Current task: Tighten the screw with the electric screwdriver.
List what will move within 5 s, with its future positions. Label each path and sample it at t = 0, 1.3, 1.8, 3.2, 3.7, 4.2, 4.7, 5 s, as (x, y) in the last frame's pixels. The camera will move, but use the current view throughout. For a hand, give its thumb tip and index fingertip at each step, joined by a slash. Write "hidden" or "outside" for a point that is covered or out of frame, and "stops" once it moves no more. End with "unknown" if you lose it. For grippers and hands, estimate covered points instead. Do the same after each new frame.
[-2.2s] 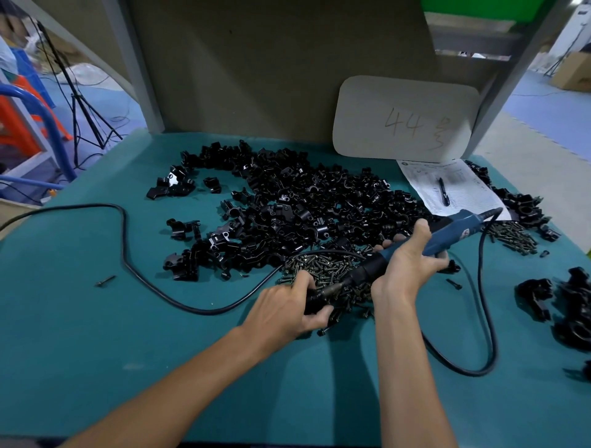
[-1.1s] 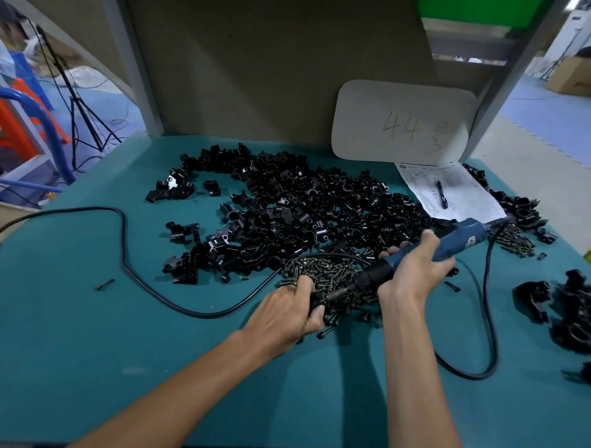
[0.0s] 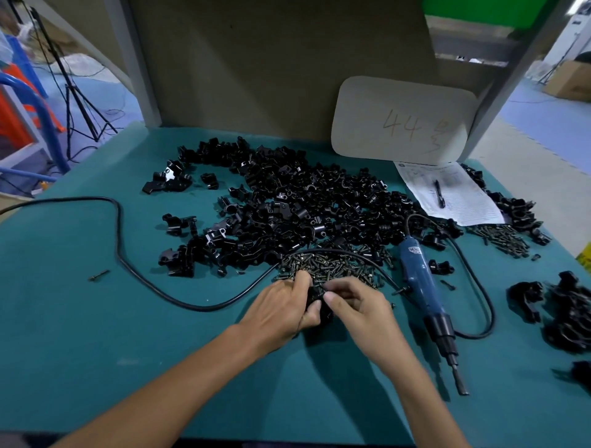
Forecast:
blue electric screwdriver: (428, 297) (428, 299) (462, 260) (423, 251) (406, 252) (417, 252) (415, 249) (406, 242)
right hand: (326, 295)/(321, 289) (402, 276)/(431, 263) (469, 232)/(452, 235) (429, 212)/(427, 228) (422, 217)/(410, 228) (412, 222)/(419, 231) (411, 220)/(419, 230) (399, 221)/(441, 224)

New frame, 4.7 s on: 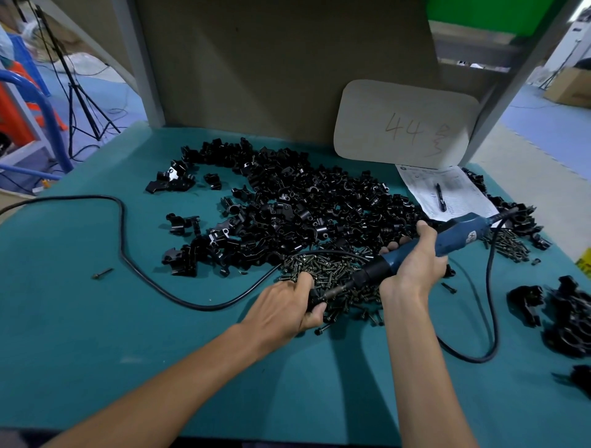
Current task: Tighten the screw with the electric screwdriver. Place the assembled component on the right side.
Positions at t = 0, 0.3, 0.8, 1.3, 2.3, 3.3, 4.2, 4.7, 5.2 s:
blue electric screwdriver: (417, 251) (408, 244) (408, 244) (411, 249) (444, 238) (453, 293) stops
black bracket assembly: (314, 298) (313, 298) (314, 298) (313, 298) (302, 299) (102, 271) stops
black bracket body: hidden hidden hidden hidden hidden hidden (261, 183) (288, 199) (305, 231)
small black clamp piece: hidden hidden hidden hidden hidden hidden hidden (386, 219) (368, 228)
left hand: (323, 303)/(310, 294) (324, 301)/(310, 292) (324, 302)/(309, 293) (323, 302)/(311, 292) (315, 297)/(304, 295) (181, 221)/(165, 222) (252, 169)/(263, 174) (310, 206)/(304, 188) (318, 248)/(316, 218)
right hand: (414, 223)/(421, 232) (402, 223)/(443, 227) (410, 215)/(427, 227) (414, 226)/(417, 229) (463, 201)/(446, 216) (360, 233)/(355, 212) (379, 216)/(379, 215) (378, 217)/(370, 212) (357, 232)/(351, 243)

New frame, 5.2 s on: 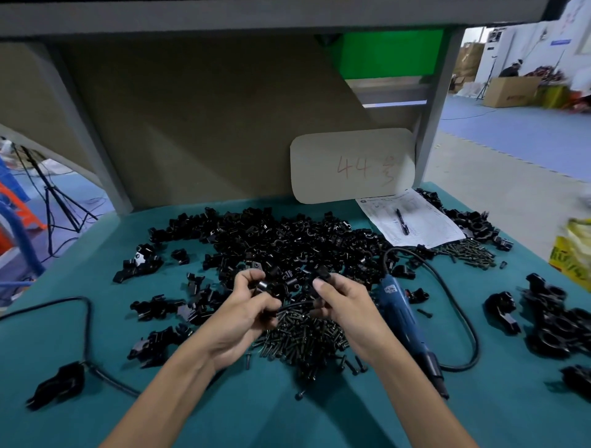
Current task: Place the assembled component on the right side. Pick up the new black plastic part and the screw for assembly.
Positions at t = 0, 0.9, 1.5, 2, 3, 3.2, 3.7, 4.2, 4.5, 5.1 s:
black bracket body: (262, 294) (275, 307) (282, 296) (283, 285) (284, 302) (267, 319) (266, 335) stops
small black clamp piece: (323, 275) (292, 303) (296, 289) (296, 278) (296, 292) hidden hidden hidden hidden hidden
left hand: (278, 308)/(270, 278) (292, 308)/(293, 290) (297, 300)/(297, 265) (297, 290)/(302, 253) (295, 304)/(299, 276) (279, 319)/(278, 296) (277, 333)/(273, 309) (277, 335)/(273, 311) stops
right hand: (314, 282)/(311, 293) (298, 300)/(286, 291) (302, 297)/(296, 282) (304, 288)/(305, 272) (304, 302)/(303, 287) (299, 337)/(299, 327) (293, 364)/(294, 350) (300, 328)/(293, 328) (291, 324)/(282, 327) (285, 326)/(280, 321)

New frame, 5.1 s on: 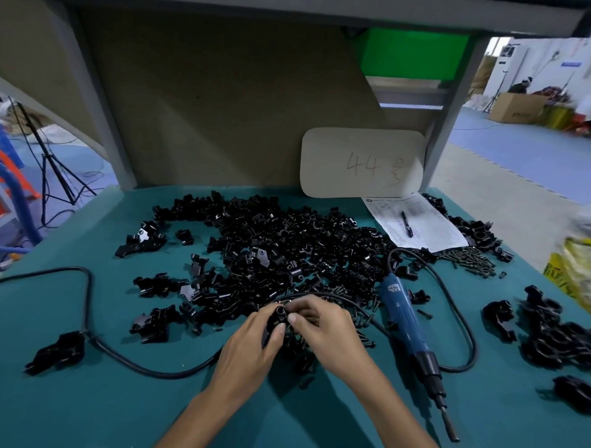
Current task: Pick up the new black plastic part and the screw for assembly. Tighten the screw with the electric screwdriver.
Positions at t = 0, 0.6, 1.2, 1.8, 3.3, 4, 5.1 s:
blue electric screwdriver: (410, 328) (410, 328) (410, 328) (414, 327) (386, 288) (373, 289) (371, 290)
left hand: (283, 325)/(282, 300) (285, 328)/(285, 303) (286, 330)/(284, 305) (287, 330)/(285, 305) (289, 333)/(289, 311) stops
right hand: (291, 314)/(286, 309) (290, 311)/(300, 332) (291, 310)/(300, 331) (389, 301)/(406, 302) (387, 255)/(390, 267) (376, 261)/(387, 268) (374, 264)/(386, 271)

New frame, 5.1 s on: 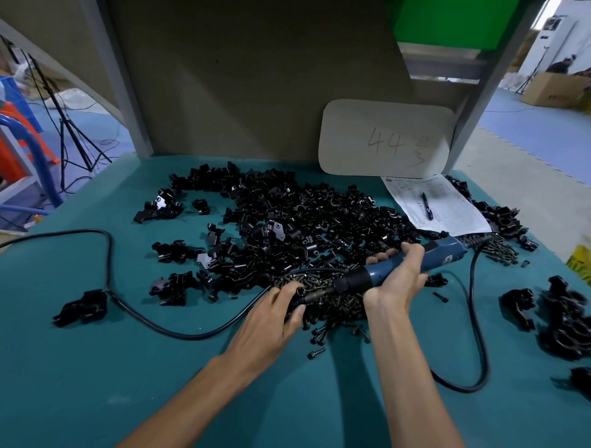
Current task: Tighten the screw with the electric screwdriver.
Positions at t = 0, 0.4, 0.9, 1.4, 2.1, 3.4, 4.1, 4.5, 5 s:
blue electric screwdriver: (392, 269) (392, 267) (457, 230) (432, 303) (444, 324) (394, 276) (429, 265) (400, 263) (394, 257)
black bracket body: (295, 301) (296, 301) (305, 275) (273, 280) (286, 292) (302, 294) (305, 300) (306, 300) (307, 308)
left hand: (303, 305)/(303, 285) (303, 308)/(303, 285) (312, 278)/(316, 278) (289, 271)/(297, 276) (297, 288)/(295, 275) (314, 294)/(304, 280) (317, 299)/(303, 295) (317, 300)/(300, 297) (317, 308)/(305, 301)
right hand: (395, 243)/(407, 251) (397, 240)/(407, 247) (462, 193)/(478, 202) (409, 309)/(423, 290) (344, 290)/(344, 284) (369, 279)/(383, 263) (441, 228)/(425, 246) (397, 228)/(400, 244) (432, 231)/(394, 235)

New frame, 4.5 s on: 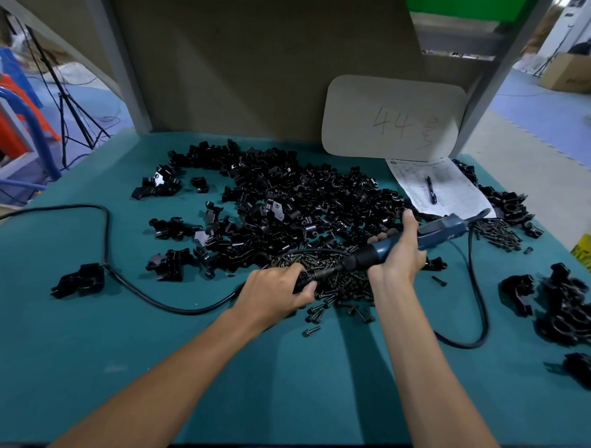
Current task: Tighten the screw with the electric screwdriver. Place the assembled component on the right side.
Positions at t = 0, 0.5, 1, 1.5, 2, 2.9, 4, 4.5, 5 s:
blue electric screwdriver: (399, 245) (394, 239) (399, 248) (399, 246) (397, 246) (391, 240) (405, 285) stops
black bracket body: (303, 280) (303, 287) (299, 287) (299, 286) (299, 285) (300, 283) (308, 232) (262, 232) (249, 243)
black ring clamp: (578, 369) (578, 369) (578, 369) (578, 369) (578, 369) (578, 369) (540, 293) (555, 311) hidden
left hand: (313, 279)/(297, 277) (313, 287)/(302, 280) (313, 288)/(298, 274) (311, 288)/(294, 277) (310, 287)/(292, 278) (311, 284)/(295, 280) (328, 233)/(312, 216) (280, 237)/(252, 226) (267, 253)/(256, 236)
right hand: (398, 209)/(400, 226) (434, 213)/(395, 216) (406, 218)/(407, 233) (403, 217)/(403, 232) (400, 218)/(401, 232) (402, 206)/(396, 222) (538, 283)/(534, 284) (537, 302)/(581, 305) (431, 262)/(429, 247)

